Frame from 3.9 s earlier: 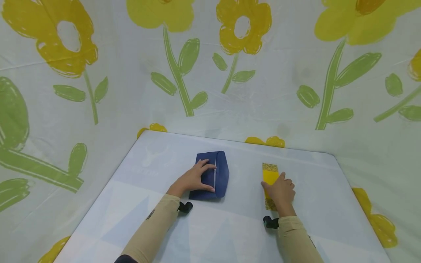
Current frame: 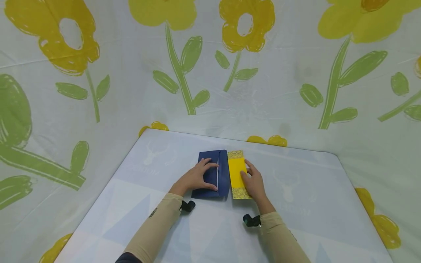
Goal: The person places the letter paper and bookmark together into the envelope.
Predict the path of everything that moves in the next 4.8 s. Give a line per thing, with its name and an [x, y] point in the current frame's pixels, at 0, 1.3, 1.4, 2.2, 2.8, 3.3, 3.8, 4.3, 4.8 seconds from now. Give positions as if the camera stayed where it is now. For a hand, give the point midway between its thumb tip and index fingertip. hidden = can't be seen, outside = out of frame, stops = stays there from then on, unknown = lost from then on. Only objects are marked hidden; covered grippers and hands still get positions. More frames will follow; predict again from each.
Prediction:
yellow bookmark with gold ends: [238, 175] [230, 174] [230, 174] [227, 173] [226, 173] [225, 173] stops
right hand: [242, 166] [234, 166] [234, 165] [231, 164] [230, 164] [229, 164] [230, 165] [229, 167] [227, 167]

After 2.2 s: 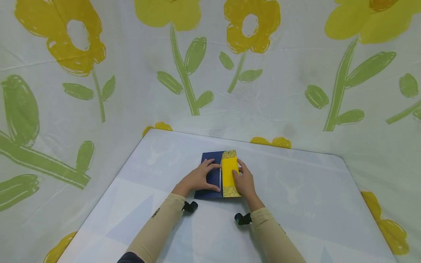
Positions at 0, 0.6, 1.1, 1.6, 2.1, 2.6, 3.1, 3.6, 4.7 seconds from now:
right hand: [234, 165] [233, 165] [232, 165] [233, 166] [232, 168] [230, 168] [231, 169] [228, 171] [226, 171]

